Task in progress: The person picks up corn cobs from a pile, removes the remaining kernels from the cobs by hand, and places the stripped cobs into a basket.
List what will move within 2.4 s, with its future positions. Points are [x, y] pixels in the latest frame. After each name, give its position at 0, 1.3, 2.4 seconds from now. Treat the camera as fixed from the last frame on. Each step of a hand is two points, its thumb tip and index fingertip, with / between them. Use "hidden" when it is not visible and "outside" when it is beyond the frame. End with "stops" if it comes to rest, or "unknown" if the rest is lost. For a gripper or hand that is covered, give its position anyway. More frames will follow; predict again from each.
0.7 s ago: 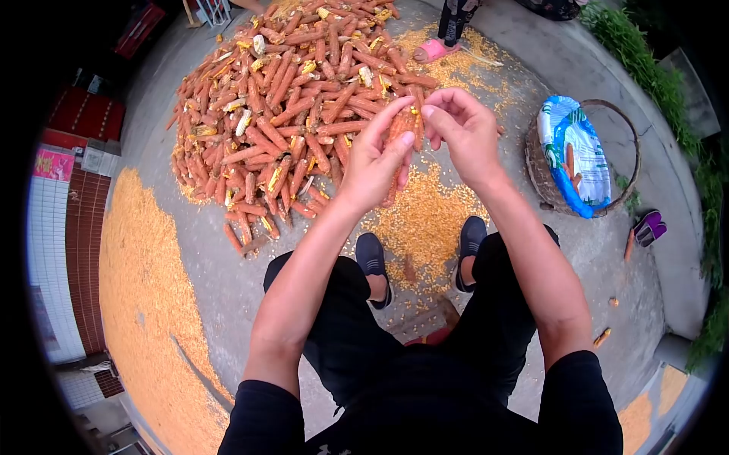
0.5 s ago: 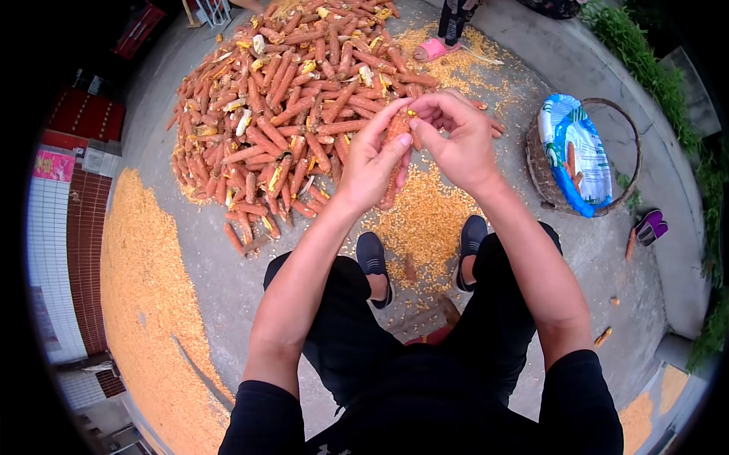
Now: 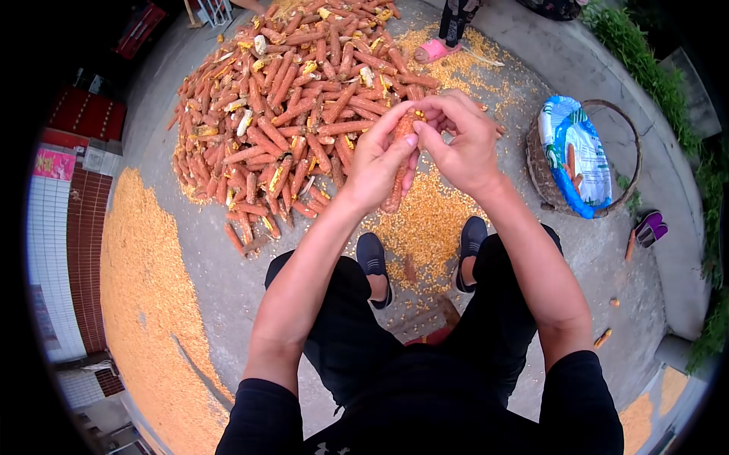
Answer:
reddish corn cob with a few yellow kernels at its tip: [400, 160] [387, 175] [396, 175]
left hand: [415, 134]/[417, 104] [404, 145]/[423, 114] [411, 152]/[424, 170]
right hand: [421, 122]/[421, 111] [410, 140]/[396, 115] [434, 118]/[407, 127]

